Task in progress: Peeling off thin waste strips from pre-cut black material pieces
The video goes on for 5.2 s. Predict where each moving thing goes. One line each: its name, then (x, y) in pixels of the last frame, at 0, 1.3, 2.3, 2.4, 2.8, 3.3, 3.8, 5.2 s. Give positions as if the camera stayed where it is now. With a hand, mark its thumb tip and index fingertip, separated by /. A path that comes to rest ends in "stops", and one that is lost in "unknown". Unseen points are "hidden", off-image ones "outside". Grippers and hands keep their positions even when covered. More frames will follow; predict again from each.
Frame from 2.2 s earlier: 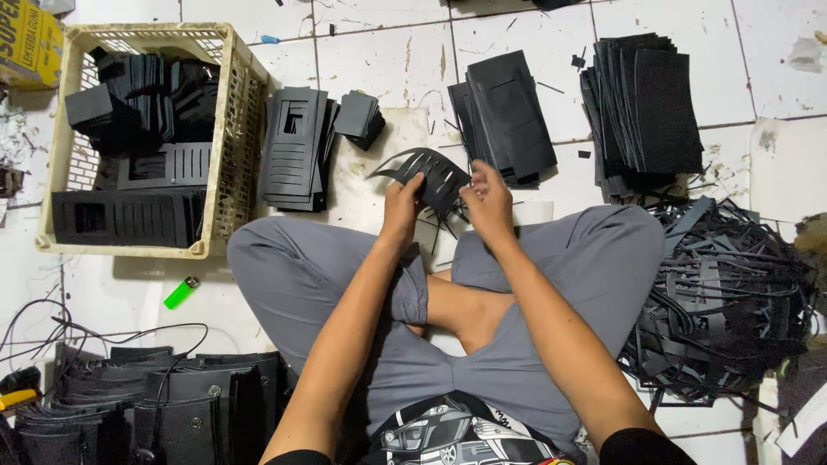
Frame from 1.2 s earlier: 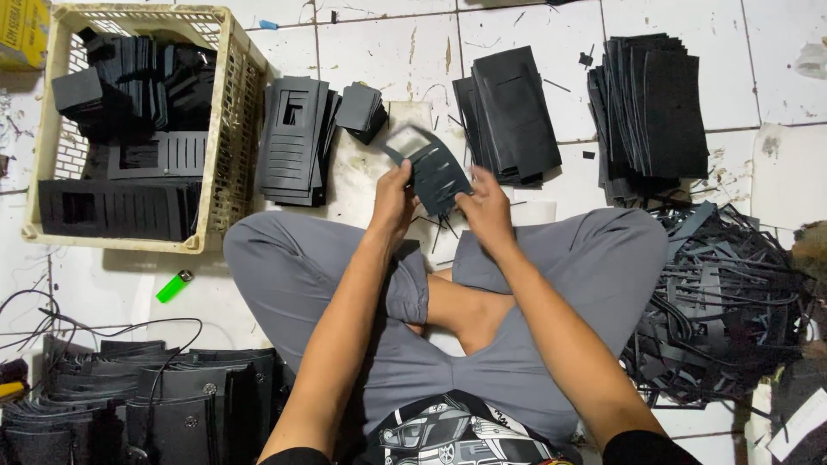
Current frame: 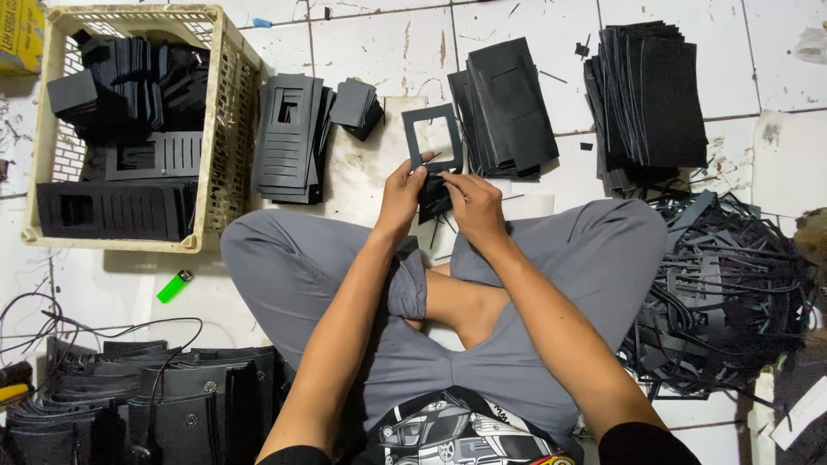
black slotted panel with window: (434, 161) (432, 165) (437, 164) (435, 165) (432, 161) (419, 152) (446, 165) (287, 133)
left hand: (421, 170)/(428, 153) (427, 169)/(428, 162) (428, 185)/(427, 152) (425, 182)/(421, 154) (428, 183)/(423, 154) (417, 180)/(411, 150) (426, 187)/(429, 157) (254, 151)/(246, 134)
right hand: (449, 183)/(440, 175) (452, 186)/(448, 171) (499, 159)/(502, 155) (488, 167)/(487, 162) (453, 183)/(446, 178) (454, 179)/(451, 181) (478, 170)/(464, 162) (319, 159)/(325, 137)

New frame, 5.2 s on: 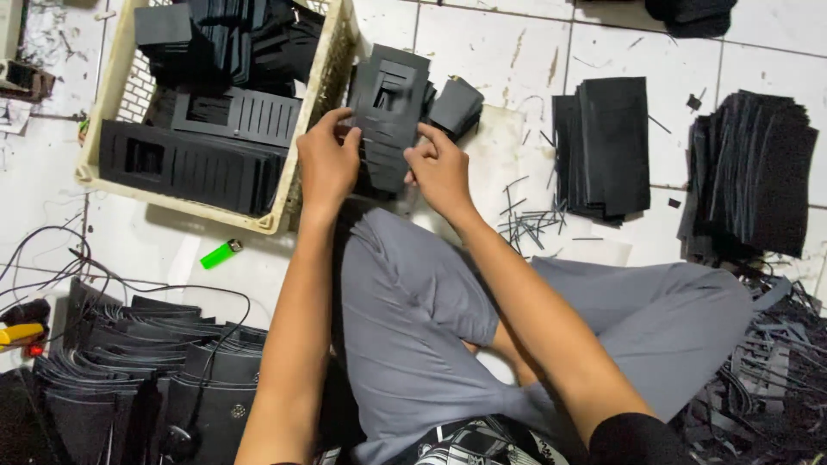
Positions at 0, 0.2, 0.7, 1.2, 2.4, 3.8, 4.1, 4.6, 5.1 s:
black slotted panel with window: (614, 145) (614, 145) (614, 145) (617, 144) (533, 229) (518, 212) (528, 217) (532, 224) (522, 213)
left hand: (352, 132)/(348, 111) (343, 147)/(335, 129) (455, 173)/(463, 164) (528, 214)/(537, 210) (534, 219)/(530, 212) (527, 213)/(524, 211) (520, 204)/(517, 201) (539, 223)/(527, 218) (527, 212)/(525, 212)
right hand: (410, 154)/(419, 131) (413, 175)/(416, 163) (598, 216)/(593, 211) (615, 198)/(651, 190) (536, 225)/(537, 220) (536, 220)/(535, 219) (542, 222)/(540, 219) (542, 222)/(542, 224) (539, 216)/(537, 214)

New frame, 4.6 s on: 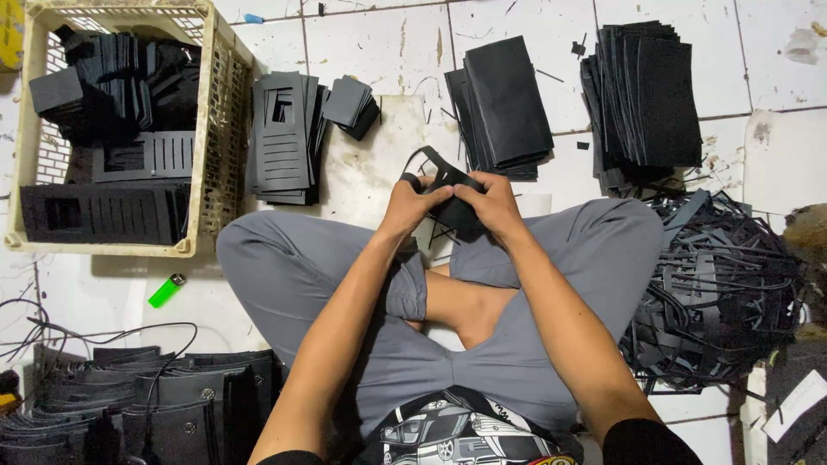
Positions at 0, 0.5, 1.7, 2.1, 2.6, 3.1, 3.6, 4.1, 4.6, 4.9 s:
black slotted panel with window: (446, 194) (438, 185) (440, 182) (441, 180) (445, 182) (437, 177) (436, 174) (433, 173) (421, 167) (444, 169)
left hand: (454, 191)/(446, 190) (442, 184)/(444, 185) (437, 179)/(426, 158) (447, 185)/(430, 161) (443, 185)/(434, 164) (434, 177)/(423, 162) (444, 189)/(435, 171) (438, 179)/(426, 164) (433, 167)/(439, 189) (413, 161)/(419, 179)
right hand: (454, 189)/(456, 191) (454, 185)/(454, 184) (457, 182)/(455, 180) (459, 182)/(460, 181) (454, 187)/(456, 192) (459, 185)/(461, 192) (454, 187)/(456, 193) (455, 186)/(453, 190) (441, 193)/(441, 160) (469, 175)/(467, 166)

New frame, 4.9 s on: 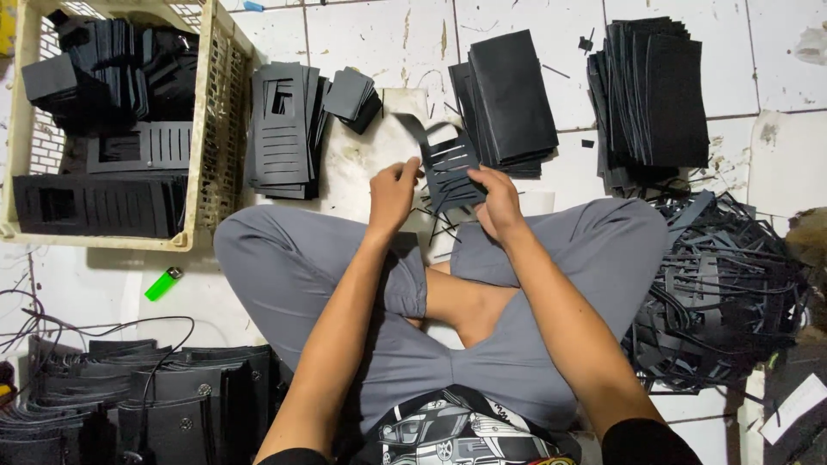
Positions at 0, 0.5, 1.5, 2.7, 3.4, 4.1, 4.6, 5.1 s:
black slotted panel with window: (447, 167) (438, 174) (427, 168) (421, 165) (443, 173) (426, 186) (433, 184) (363, 178)
left hand: (416, 158)/(421, 176) (418, 162)/(429, 165) (404, 161)/(415, 157) (395, 161)/(406, 156) (417, 159)/(433, 156) (403, 150)/(437, 167) (418, 163)/(420, 164) (332, 169)/(333, 153)
right hand: (472, 173)/(470, 163) (453, 171)/(467, 143) (451, 179)/(452, 161) (433, 203)/(433, 204) (468, 171)/(451, 169) (445, 193)/(455, 158) (458, 178)/(459, 164) (394, 179)/(399, 145)

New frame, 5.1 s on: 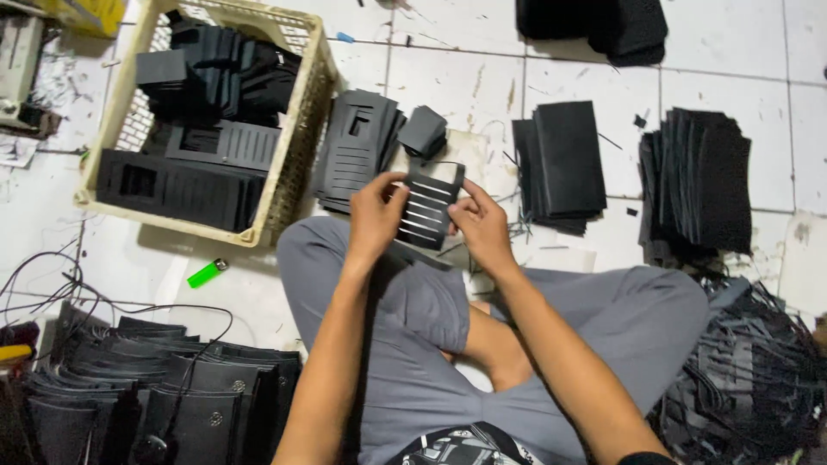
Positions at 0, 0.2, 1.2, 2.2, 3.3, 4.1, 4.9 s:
black slotted panel with window: (428, 205) (376, 165) (352, 142) stops
black pre-cut rectangular sheet: (570, 159) (570, 159) (570, 159) (559, 167) (515, 235) (512, 229) (516, 228)
left hand: (403, 192)/(406, 178) (345, 149)/(345, 133) (405, 182)/(407, 166) (510, 212)/(511, 215) (520, 220)/(507, 224) (500, 200)/(505, 202) (502, 202)/(502, 208)
right hand: (453, 211)/(462, 180) (403, 166)/(411, 135) (578, 206)/(599, 196) (564, 215)/(567, 205) (518, 221)/(523, 217) (516, 217)/(522, 214) (525, 215)/(527, 229)

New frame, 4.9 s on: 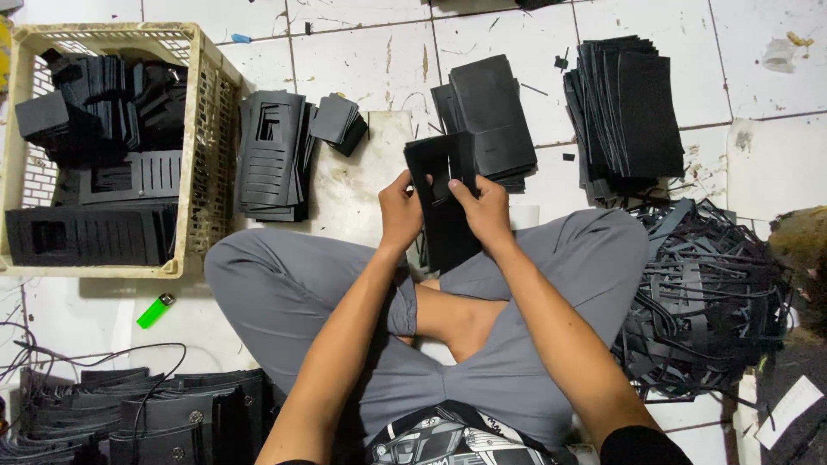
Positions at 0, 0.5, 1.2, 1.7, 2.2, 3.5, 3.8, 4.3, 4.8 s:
black pre-cut rectangular sheet: (447, 200) (472, 181) (498, 119) (498, 119) (498, 119) (498, 119) (494, 120) (492, 127) (448, 226)
small black square cutout: (438, 180) (377, 163) (403, 168) (434, 170) (401, 159) (328, 117) stops
left hand: (426, 178)/(429, 184) (375, 163)/(382, 168) (399, 169)/(398, 170) (431, 181)/(440, 171) (372, 181)/(360, 162) (405, 184)/(408, 177) (410, 185)/(411, 179) (417, 188)/(418, 181) (435, 179)/(451, 187)
right hand: (454, 185)/(460, 199) (481, 169)/(482, 175) (534, 105)/(549, 99) (434, 185)/(443, 164) (413, 168)/(414, 168) (506, 165)/(536, 155) (512, 161)/(537, 153) (523, 156)/(527, 158) (478, 235)/(477, 228)

